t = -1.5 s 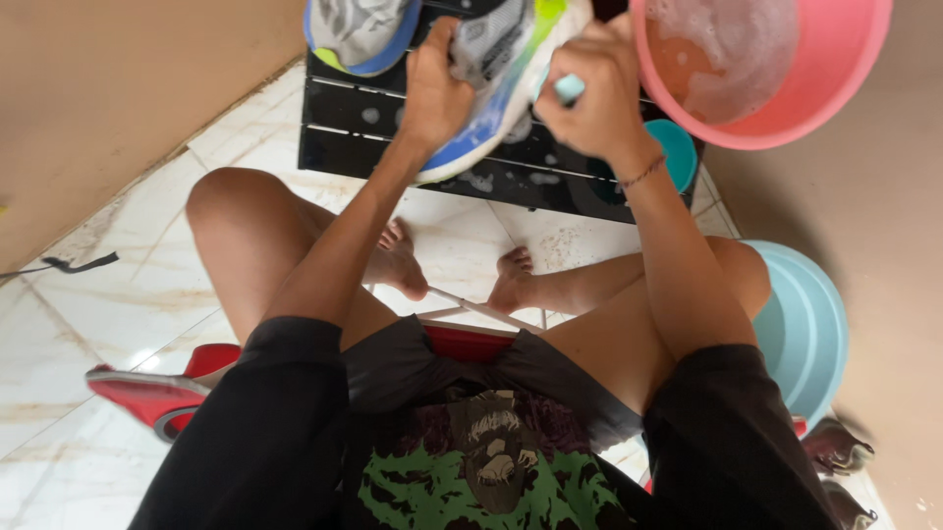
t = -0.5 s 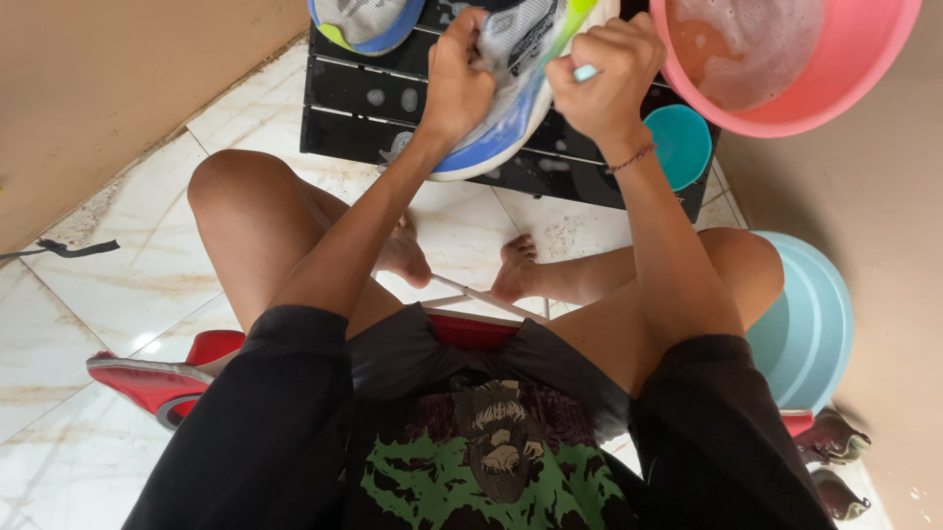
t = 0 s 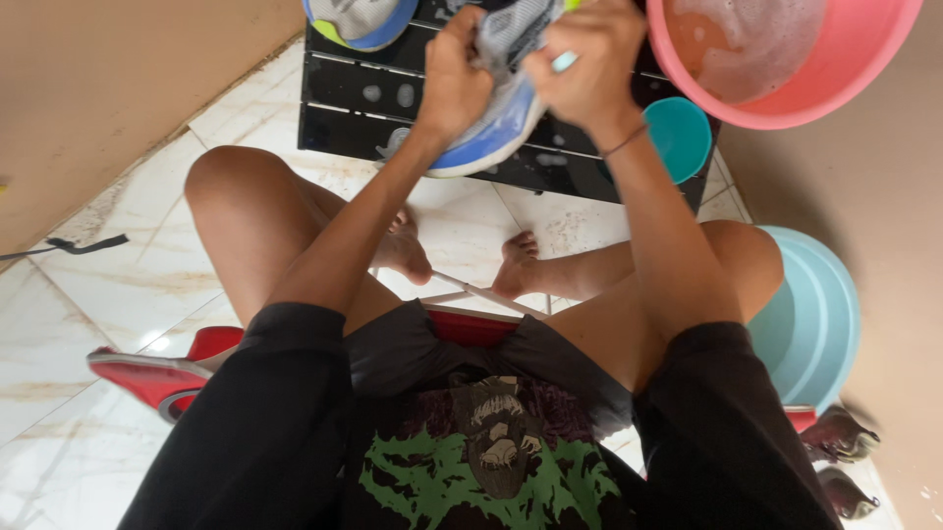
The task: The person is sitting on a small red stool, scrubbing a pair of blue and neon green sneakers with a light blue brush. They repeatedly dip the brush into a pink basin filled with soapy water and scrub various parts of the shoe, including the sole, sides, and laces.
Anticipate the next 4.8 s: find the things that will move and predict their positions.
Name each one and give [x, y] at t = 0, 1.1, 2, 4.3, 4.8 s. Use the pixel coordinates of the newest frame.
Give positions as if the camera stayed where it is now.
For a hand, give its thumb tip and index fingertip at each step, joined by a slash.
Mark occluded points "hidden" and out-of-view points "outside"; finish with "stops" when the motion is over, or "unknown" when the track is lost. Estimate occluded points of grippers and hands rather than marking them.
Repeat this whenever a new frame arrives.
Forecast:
light blue scrub brush: [564, 57] [571, 60] [552, 93] hidden outside
left hand: [470, 67]/[493, 40] [471, 69]/[491, 47] [474, 61]/[486, 29] [517, 126]/[500, 30] [515, 126]/[501, 29]
right hand: [543, 63]/[562, 78] [559, 55]/[572, 74] [544, 79]/[556, 105] unknown

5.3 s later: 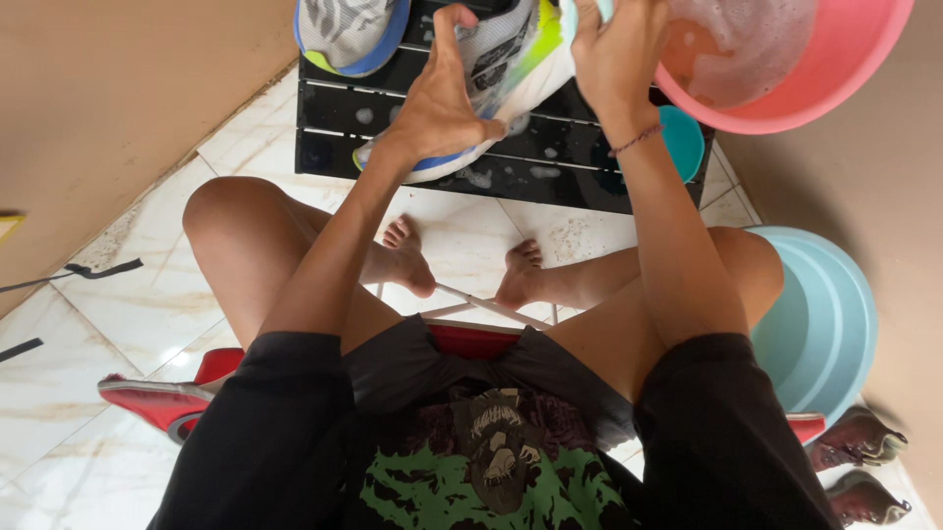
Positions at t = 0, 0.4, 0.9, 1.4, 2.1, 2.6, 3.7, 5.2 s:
blue, grey and neon green sneaker: [489, 84] [484, 89] [487, 90] [483, 97] [487, 129] [487, 127] [495, 120] [474, 128]
light blue scrub brush: [581, 15] [576, 20] [583, 17] [565, 19] [496, 90] [503, 67] [590, 10] [562, 56]
left hand: [498, 128]/[473, 35] [497, 129]/[474, 34] [500, 136]/[480, 40] [501, 136]/[480, 38] [492, 111]/[504, 70] [487, 114]/[503, 75] [477, 129]/[511, 82] [461, 144]/[499, 100]

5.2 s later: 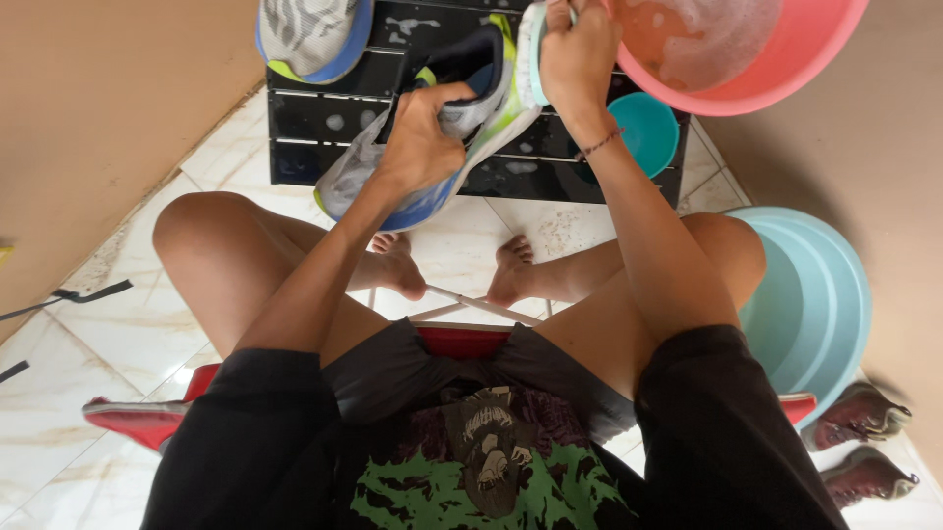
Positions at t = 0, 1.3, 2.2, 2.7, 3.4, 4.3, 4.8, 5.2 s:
blue, grey and neon green sneaker: [454, 130] [454, 120] [453, 118] [458, 117] [461, 128] [442, 105] [456, 137] [466, 114]
light blue scrub brush: [538, 53] [588, 69] [460, 187] [481, 163] [537, 104] [458, 177] [486, 130] [604, 25]
left hand: [442, 146]/[477, 100] [441, 120]/[468, 90] [449, 118]/[477, 83] [447, 110]/[465, 68] [439, 126]/[464, 74] [415, 98]/[421, 54] [445, 124]/[460, 93] [450, 125]/[469, 88]
right hand: outside/[560, 13] [596, 49]/[634, 73] [426, 196]/[451, 214] [457, 147]/[479, 169] [522, 98]/[539, 121] [447, 170]/[467, 191] [473, 122]/[493, 141] outside/[662, 20]

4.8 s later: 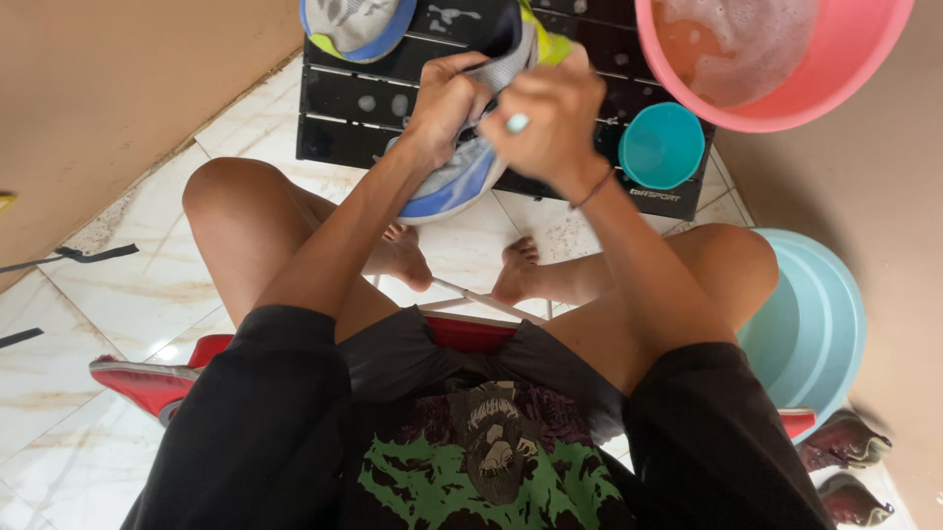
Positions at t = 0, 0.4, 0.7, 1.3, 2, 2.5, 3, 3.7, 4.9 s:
blue, grey and neon green sneaker: [482, 125] [496, 101] [530, 81] [542, 50] [504, 68] [526, 75] [526, 63] [529, 64] [534, 74]
light blue scrub brush: [517, 118] [640, 25] [658, 9] [634, 25] [560, 65] [618, 62] [492, 171] [538, 121] [527, 61]
left hand: [472, 110]/[490, 81] [479, 111]/[503, 75] [490, 95]/[524, 85] [480, 60]/[501, 79] [502, 73]/[494, 96] [496, 77]/[469, 90] [485, 69]/[484, 81] [488, 72]/[488, 87] [511, 125]/[507, 52]
right hand: [505, 109]/[523, 130] outside/[699, 25] outside/[663, 5] [595, 74]/[624, 17] [518, 146]/[551, 62] [598, 44]/[610, 72] [482, 140]/[498, 171] [526, 102]/[537, 128] [541, 13]/[546, 10]

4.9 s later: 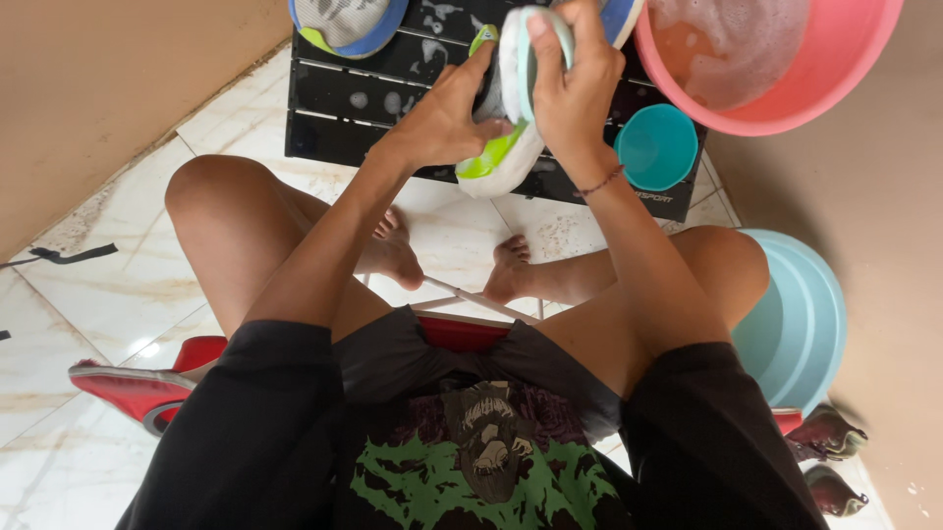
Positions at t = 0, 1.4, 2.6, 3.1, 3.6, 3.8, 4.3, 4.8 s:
light blue scrub brush: [529, 65] [532, 52] hidden [523, 127] [546, 87] [489, 194] [504, 169] [487, 164]
left hand: [510, 128]/[506, 53] [508, 129]/[507, 49] [513, 120]/[513, 84] [514, 66]/[490, 100] [511, 67]/[507, 90] [506, 61]/[495, 91] [497, 58]/[479, 93] [502, 68]/[465, 118]

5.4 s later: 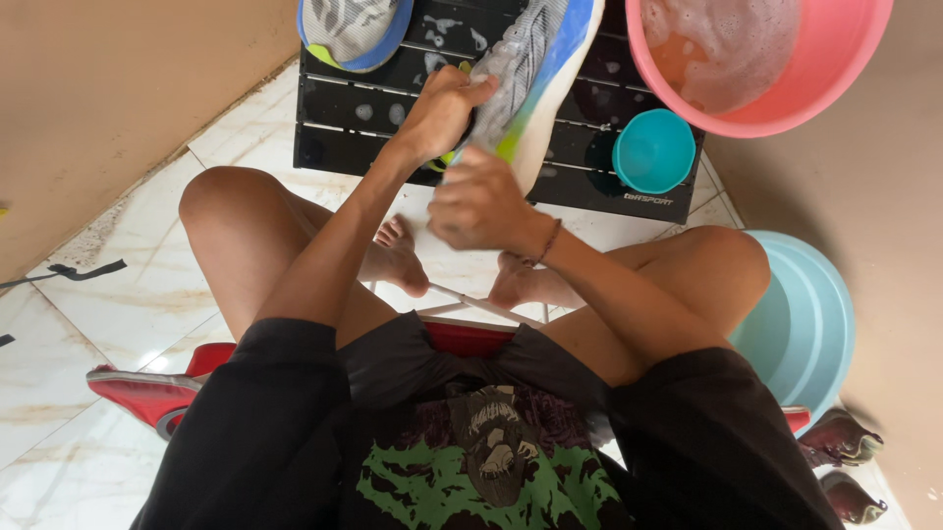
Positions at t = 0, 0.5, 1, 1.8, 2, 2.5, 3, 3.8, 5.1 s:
blue, grey and neon green sneaker: [528, 77] [523, 74] [532, 68] [534, 66] [523, 72] [528, 74] [523, 72] [518, 86] [506, 116]
light blue scrub brush: [454, 199] [451, 199] [458, 189] [461, 190] [529, 97] [535, 112] [538, 115] [567, 95] [724, 54]
left hand: [498, 78]/[450, 100] [490, 73]/[442, 94] [499, 77]/[453, 104] [501, 76]/[453, 103] [500, 78]/[459, 102] [501, 77]/[463, 116] [498, 78]/[469, 121] [488, 71]/[461, 101] [492, 170]/[482, 160]
right hand: [442, 188]/[464, 214] [443, 191]/[458, 213] [444, 181]/[457, 204] [450, 171]/[466, 196] [515, 86]/[524, 114] [524, 109]/[536, 134] [533, 107]/[547, 131] [561, 69]/[573, 99] [736, 1]/[772, 34]

